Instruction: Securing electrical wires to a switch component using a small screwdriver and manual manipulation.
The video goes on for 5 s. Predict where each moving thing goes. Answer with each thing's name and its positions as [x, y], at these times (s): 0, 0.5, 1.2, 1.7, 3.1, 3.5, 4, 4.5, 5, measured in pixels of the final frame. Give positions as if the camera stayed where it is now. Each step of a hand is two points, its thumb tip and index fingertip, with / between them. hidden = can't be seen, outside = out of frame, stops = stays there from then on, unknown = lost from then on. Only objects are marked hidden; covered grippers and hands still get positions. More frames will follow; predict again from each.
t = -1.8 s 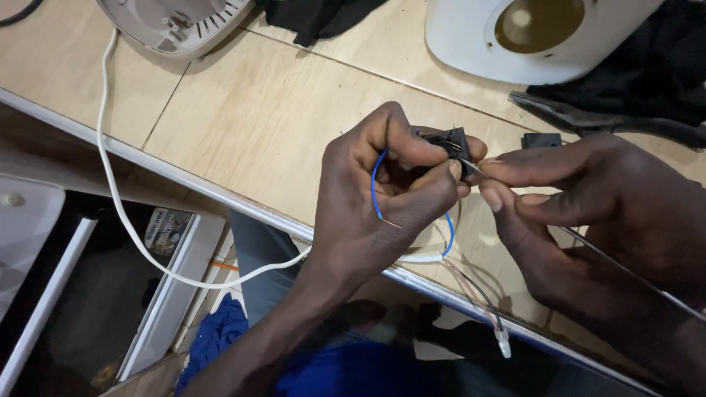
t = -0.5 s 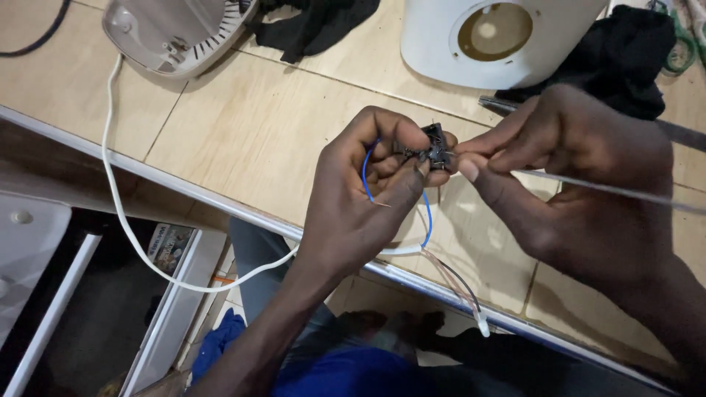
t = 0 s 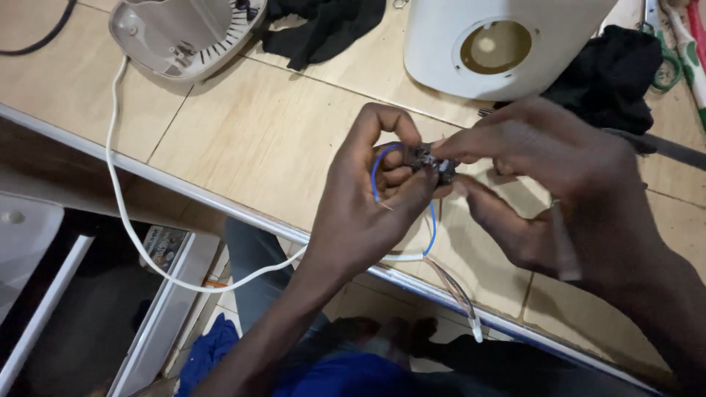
small black switch body: [435, 164] [440, 167] [439, 174] [426, 185] [420, 182] [418, 183] [416, 181] stops
thin metal screwdriver: [558, 226] [545, 207] [530, 201] [495, 208] [445, 180] [442, 197] [435, 196] [437, 192] [430, 200]
white power cord with colored wire ends: [171, 279] [165, 286] [167, 295] [158, 300] [149, 273] [156, 268] [156, 265] [151, 269] [151, 268]
left hand: [440, 169]/[416, 151] [434, 173]/[437, 147] [453, 179]/[439, 156] [413, 185]/[425, 175] [414, 201]/[413, 173] [406, 208]/[415, 173] [401, 214]/[420, 158] [399, 215]/[415, 163] [392, 213]/[416, 163]
right hand: [461, 184]/[444, 154] [457, 165]/[453, 161] [449, 176]/[451, 167] [436, 178]/[438, 166] [456, 172]/[419, 164] [463, 175]/[434, 160] [446, 175]/[437, 164] [448, 167]/[441, 166] [448, 182]/[438, 176]

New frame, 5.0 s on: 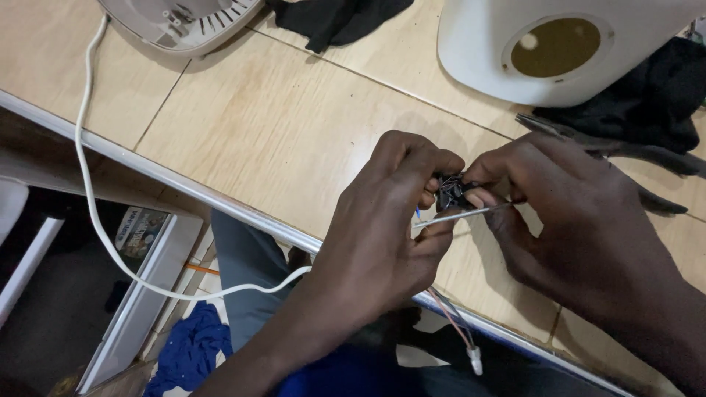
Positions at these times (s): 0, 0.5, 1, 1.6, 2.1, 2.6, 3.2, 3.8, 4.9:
small black switch body: [450, 192] [450, 195] [452, 199] [446, 203] [449, 201] [432, 202] [431, 204] [431, 208] [452, 210]
thin metal screwdriver: [469, 213] [468, 214] [468, 214] [463, 220] outside [451, 206] [471, 206] [457, 193] [481, 184]
white power cord with colored wire ends: [146, 285] [141, 296] [141, 302] [134, 299] [134, 296] [129, 295] [123, 292] [122, 294] [144, 305]
small black switch rotor: [463, 186] [465, 187] [464, 191] [460, 194] [498, 182] hidden hidden hidden hidden
left hand: [426, 225]/[459, 172] [431, 238]/[453, 159] [436, 250]/[463, 176] [416, 237]/[460, 179] [434, 227]/[451, 174] [425, 233]/[450, 181] [433, 238]/[445, 180] [434, 235]/[450, 201] [453, 220]/[458, 196]
right hand: [490, 194]/[482, 187] [483, 201]/[484, 189] [478, 200]/[480, 190] [473, 208]/[472, 193] [510, 187]/[517, 174] [459, 214]/[463, 208] [481, 207]/[455, 201] [453, 200]/[481, 228] [472, 217]/[459, 203]

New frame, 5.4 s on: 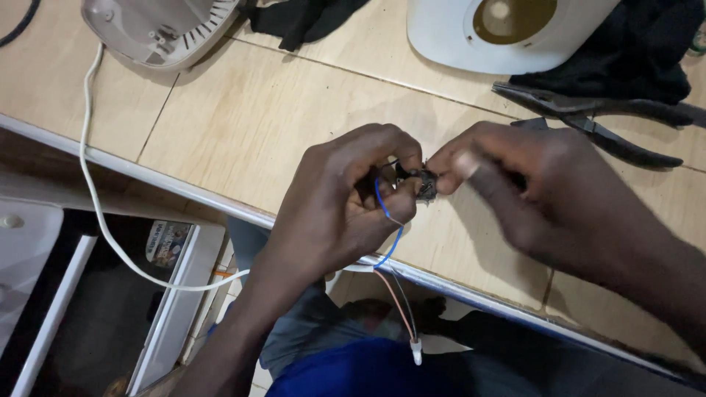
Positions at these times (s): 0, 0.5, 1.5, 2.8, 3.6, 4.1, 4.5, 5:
small black switch body: [424, 184] [427, 183] [418, 190] [409, 191] [399, 190] stops
thin metal screwdriver: [486, 138] [538, 114] [448, 122] [458, 154] [451, 168] [452, 152] [459, 166] [455, 193]
white power cord with colored wire ends: [150, 278] [161, 268] [134, 274] [131, 265] [120, 253] [112, 259] [109, 259] [115, 259]
left hand: [404, 201]/[416, 173] [405, 201]/[416, 183] [411, 192]/[414, 183] [406, 211]/[415, 180] [410, 211]/[399, 174] [400, 212]/[394, 173] [393, 210]/[391, 178] [395, 216]/[393, 177]
right hand: [460, 159]/[437, 177] [490, 130]/[481, 186] [443, 175]/[430, 167] [424, 207]/[440, 199] [415, 205]/[429, 211] [415, 197]/[419, 197] [413, 193]/[420, 192] [432, 199]/[423, 188]

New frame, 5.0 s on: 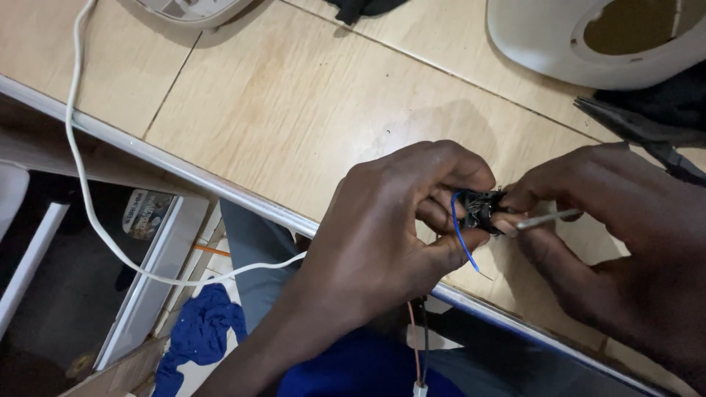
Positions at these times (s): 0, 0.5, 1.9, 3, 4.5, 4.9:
small black switch body: [478, 210] [476, 213] [470, 229] [457, 225] [517, 245] [516, 243]
thin metal screwdriver: [549, 218] [539, 209] [508, 227] [511, 276] [671, 198] [636, 224]
white power cord with colored wire ends: [139, 269] [139, 277] [122, 298] [119, 290] [201, 307] [228, 301]
left hand: [480, 239]/[492, 197] [464, 254]/[491, 190] [482, 263]/[469, 230] [467, 261]/[459, 215] [515, 251]/[517, 235] [509, 247]/[519, 225]
right hand: [515, 220]/[509, 207] [508, 208]/[512, 208] [509, 216]/[496, 214] [496, 238]/[483, 235] [565, 230]/[536, 235] [522, 230]/[530, 235]

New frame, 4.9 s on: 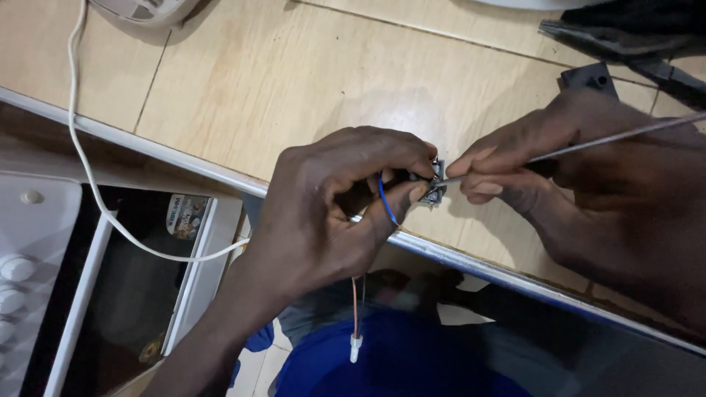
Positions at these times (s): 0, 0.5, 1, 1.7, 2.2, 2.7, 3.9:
small black switch body: [434, 182] [437, 184] [429, 197] [422, 204] [428, 199] [425, 193] [431, 176]
thin metal screwdriver: [574, 149] [580, 164] [566, 141] [544, 158] [550, 131] [561, 215] [513, 280]
white power cord with colored wire ends: [137, 245] [141, 247] [136, 255] [136, 247] [142, 237] [140, 218] [165, 180]
left hand: [425, 186]/[437, 164] [427, 191]/[442, 170] [417, 193]/[439, 182] [418, 197]/[431, 187] [420, 203]/[431, 194] [420, 204]/[422, 194] [424, 196]/[411, 193]
right hand: [461, 174]/[470, 178] [472, 184]/[451, 178] [451, 185]/[467, 191] [450, 179]/[467, 179] [466, 177]/[474, 184] [471, 221]/[445, 221] [467, 237]/[444, 219]

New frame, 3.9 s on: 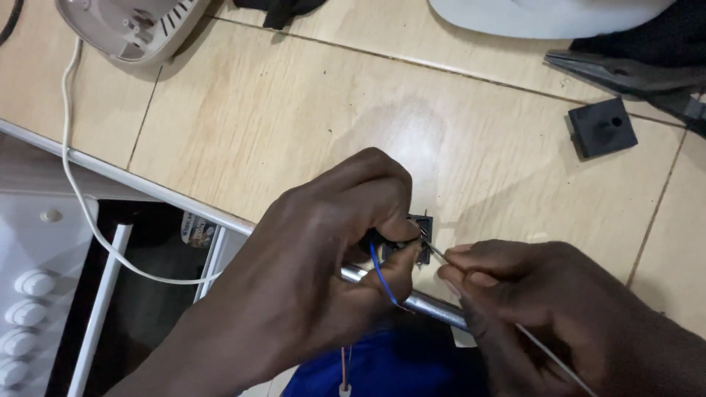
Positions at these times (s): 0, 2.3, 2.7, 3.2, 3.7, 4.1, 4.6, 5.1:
small black switch body: [420, 238] [428, 237] [422, 248] [419, 256] [420, 257] [422, 245] [429, 241] [439, 235]
thin metal screwdriver: [523, 330] hidden [571, 265] [579, 263] [586, 256] [572, 283] [446, 261] [590, 308]
white power cord with colored wire ends: [121, 260] [146, 254] [118, 274] [99, 293] [89, 286] [110, 263] [112, 261] [139, 249]
left hand: [413, 258]/[397, 259] [420, 245]/[395, 254] [417, 252]/[394, 257] [412, 264]/[404, 255] [417, 263]/[389, 269] [420, 258]/[399, 258] [418, 270]/[392, 268] [363, 274]/[412, 257]

